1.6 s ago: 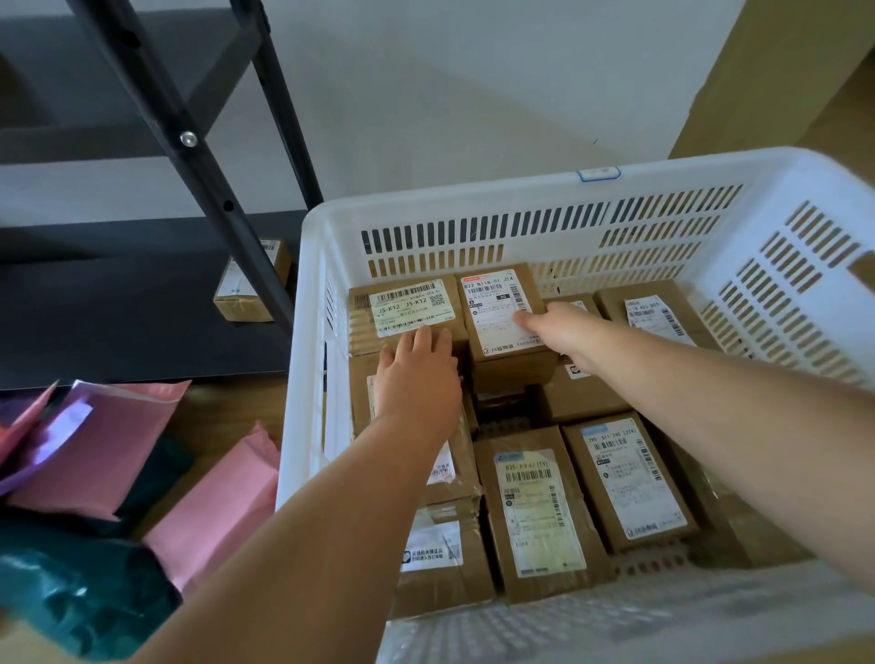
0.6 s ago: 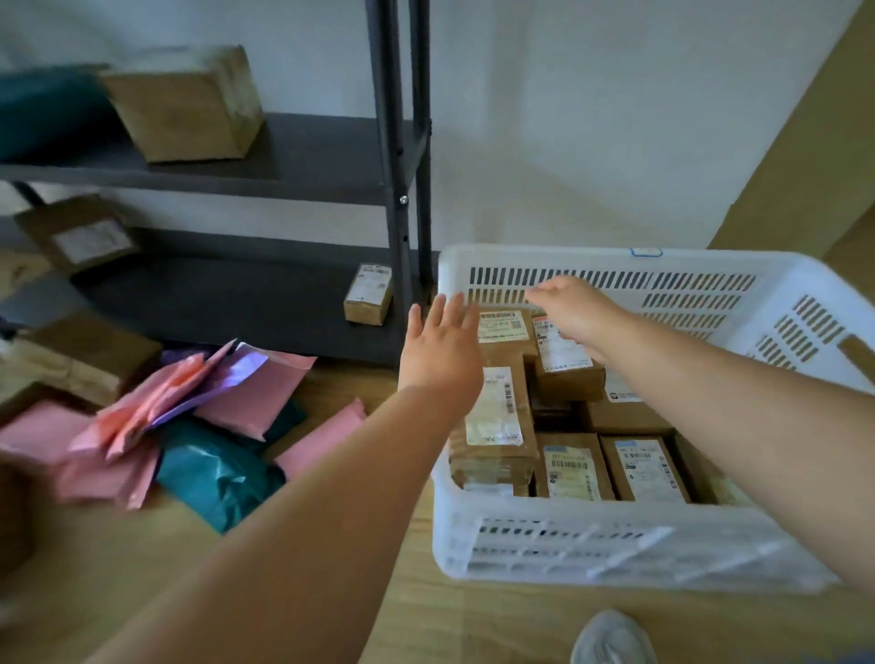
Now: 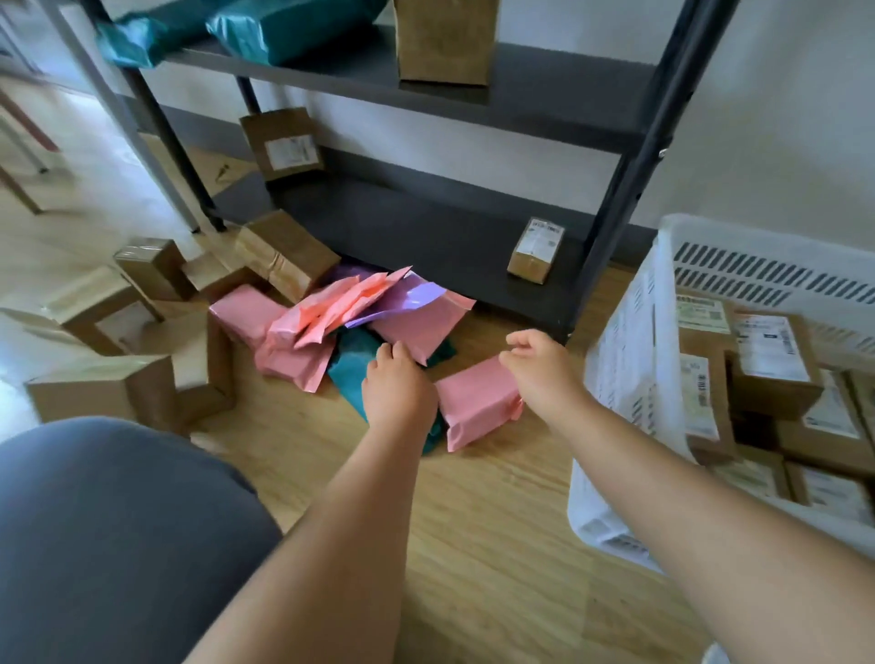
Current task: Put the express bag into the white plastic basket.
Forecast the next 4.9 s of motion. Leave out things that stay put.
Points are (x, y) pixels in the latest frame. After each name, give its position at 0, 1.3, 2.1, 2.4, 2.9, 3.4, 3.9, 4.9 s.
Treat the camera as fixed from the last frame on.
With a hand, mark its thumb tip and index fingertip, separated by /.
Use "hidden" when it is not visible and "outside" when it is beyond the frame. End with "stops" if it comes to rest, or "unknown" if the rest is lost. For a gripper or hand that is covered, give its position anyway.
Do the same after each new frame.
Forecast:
teal express bag: (358, 372) (369, 397) (426, 442) (453, 410) (523, 316) (751, 247) outside outside
left hand: (405, 373)/(404, 356) (389, 393)/(384, 403) (395, 454)/(404, 449) (418, 445)/(431, 443) (492, 370)/(497, 364) (624, 223)/(613, 172) (784, 333)/(808, 241) (736, 470)/(725, 450)
right hand: (502, 352)/(501, 339) (428, 423)/(399, 402) (469, 415)/(477, 417) (499, 389)/(499, 403) (537, 333)/(559, 315) (798, 295)/(798, 198) outside outside/(845, 470)

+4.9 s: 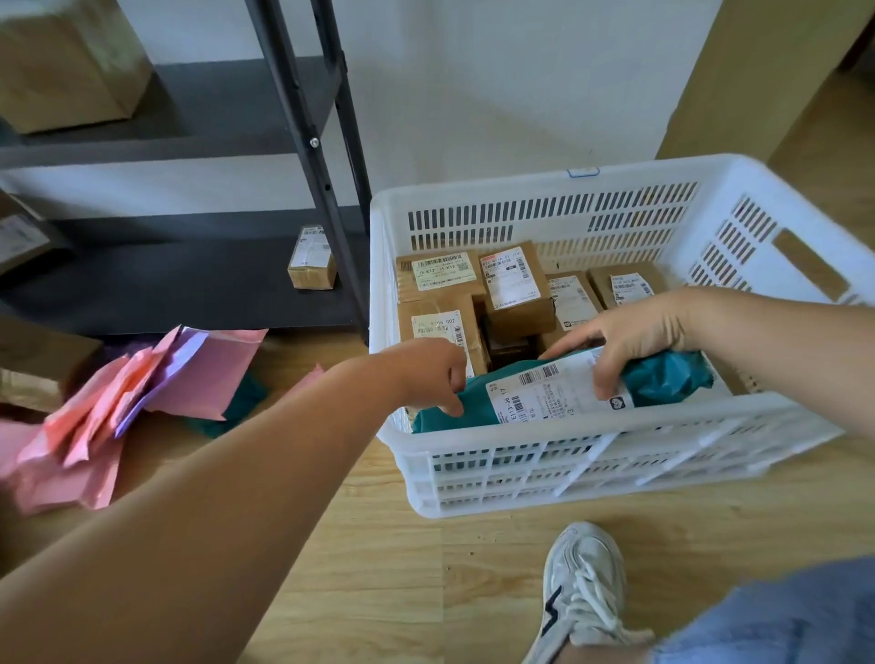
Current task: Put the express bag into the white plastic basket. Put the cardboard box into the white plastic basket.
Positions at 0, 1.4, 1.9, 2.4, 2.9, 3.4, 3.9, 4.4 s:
teal express bag: (561, 390) (516, 422) (496, 414) stops
left hand: (463, 409)/(456, 394) (434, 425)/(433, 433) (447, 370)/(458, 365) (244, 346)/(228, 302) outside outside outside outside
right hand: (608, 403)/(542, 371) (544, 435)/(521, 418) (504, 375)/(495, 366) (342, 324)/(341, 247) (87, 440)/(91, 376) outside outside outside

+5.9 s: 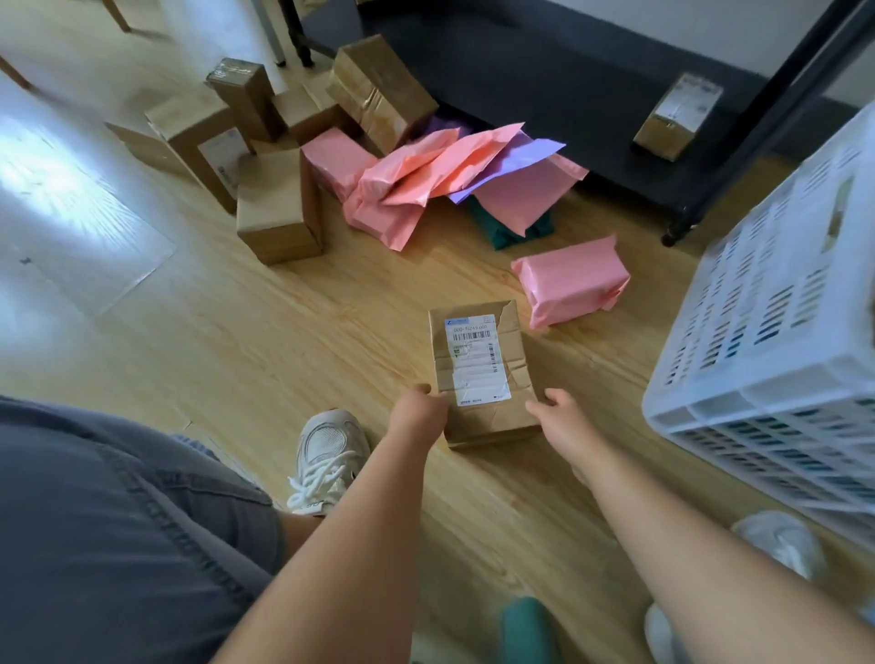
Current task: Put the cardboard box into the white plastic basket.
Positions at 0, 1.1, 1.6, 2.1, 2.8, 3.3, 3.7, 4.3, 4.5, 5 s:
large creased cardboard box: (481, 372) (788, 12) outside outside outside outside outside outside outside outside
left hand: (445, 396)/(434, 393) outside/(707, 13) outside outside outside outside outside outside outside outside
right hand: (526, 405)/(540, 395) outside outside outside outside outside outside outside outside outside

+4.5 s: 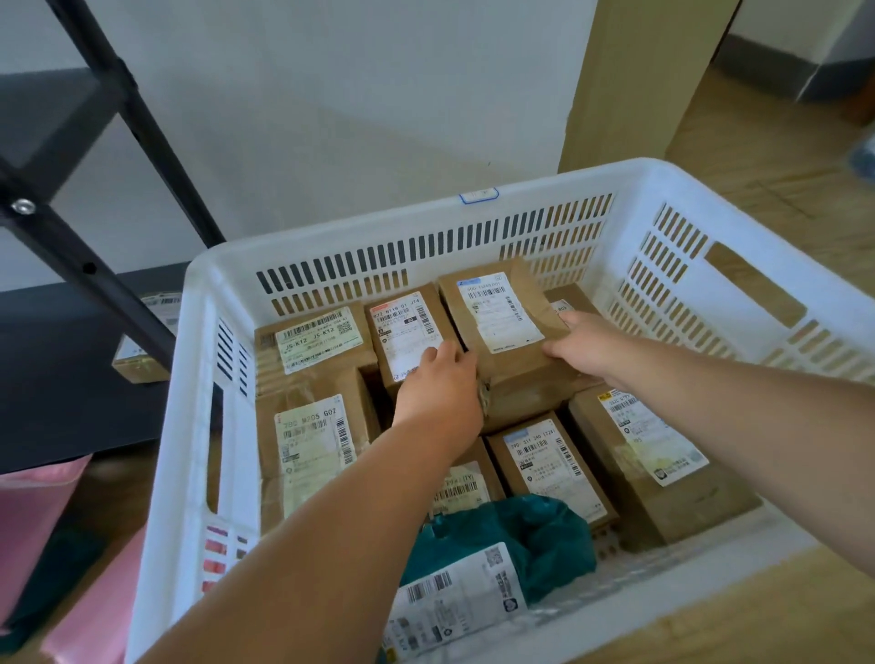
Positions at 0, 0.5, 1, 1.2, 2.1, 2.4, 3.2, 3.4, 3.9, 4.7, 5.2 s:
large creased cardboard box: (509, 335) (506, 366) stops
left hand: (458, 386)/(471, 355) (380, 391)/(400, 336) outside outside outside outside unknown
right hand: (543, 343)/(557, 310) (487, 297)/(494, 270) (127, 279)/(114, 241) outside outside outside outside outside outside outside outside

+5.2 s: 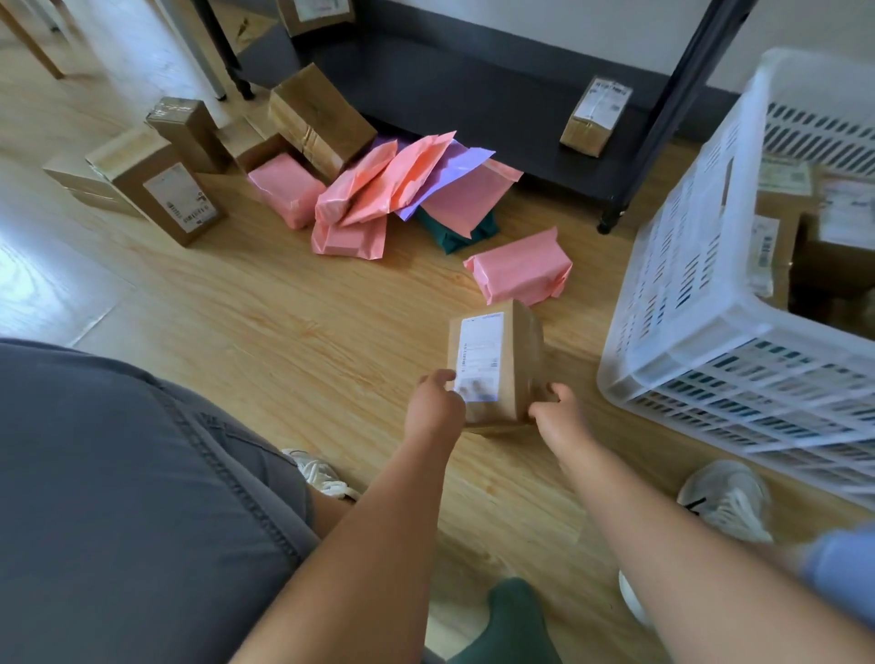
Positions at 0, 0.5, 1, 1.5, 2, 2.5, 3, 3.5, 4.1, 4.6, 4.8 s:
smooth cardboard box with blue-marked label: (492, 364) (508, 386) (503, 389) (505, 384) (593, 218) outside outside outside outside outside outside
left hand: (443, 398)/(451, 370) (474, 413)/(473, 411) (479, 383)/(473, 342) (478, 384)/(464, 383) (545, 204)/(516, 203) outside/(874, 5) outside outside outside outside outside
right hand: (538, 411)/(548, 384) (530, 412)/(557, 373) (538, 389)/(561, 343) (515, 410)/(519, 403) (602, 251)/(612, 218) outside outside outside outside outside outside

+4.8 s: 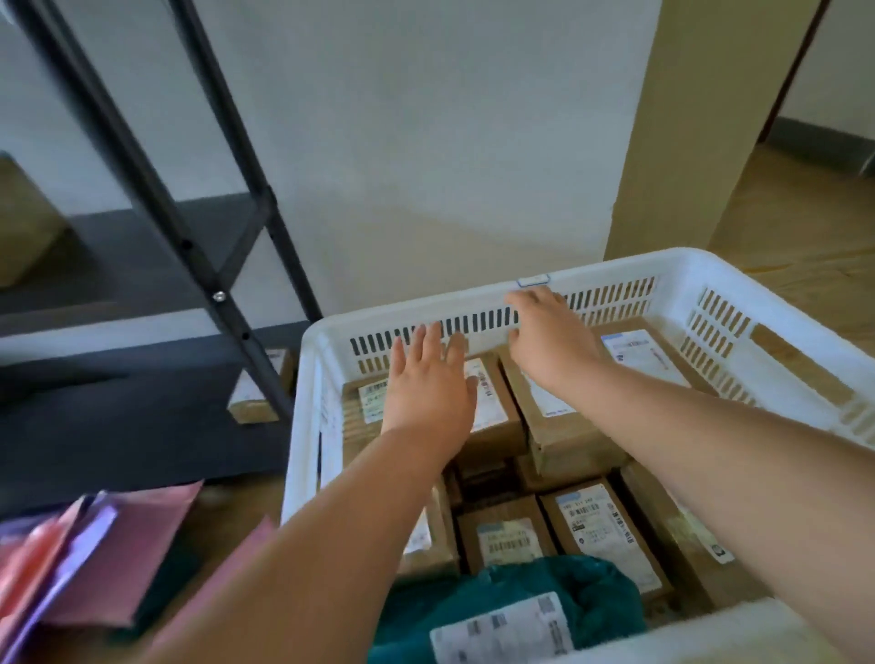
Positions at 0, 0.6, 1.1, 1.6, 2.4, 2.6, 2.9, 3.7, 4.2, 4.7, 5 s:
left hand: (464, 364)/(449, 319) outside outside outside outside outside outside outside outside outside outside
right hand: (513, 326)/(506, 291) outside outside outside outside outside outside outside outside outside outside

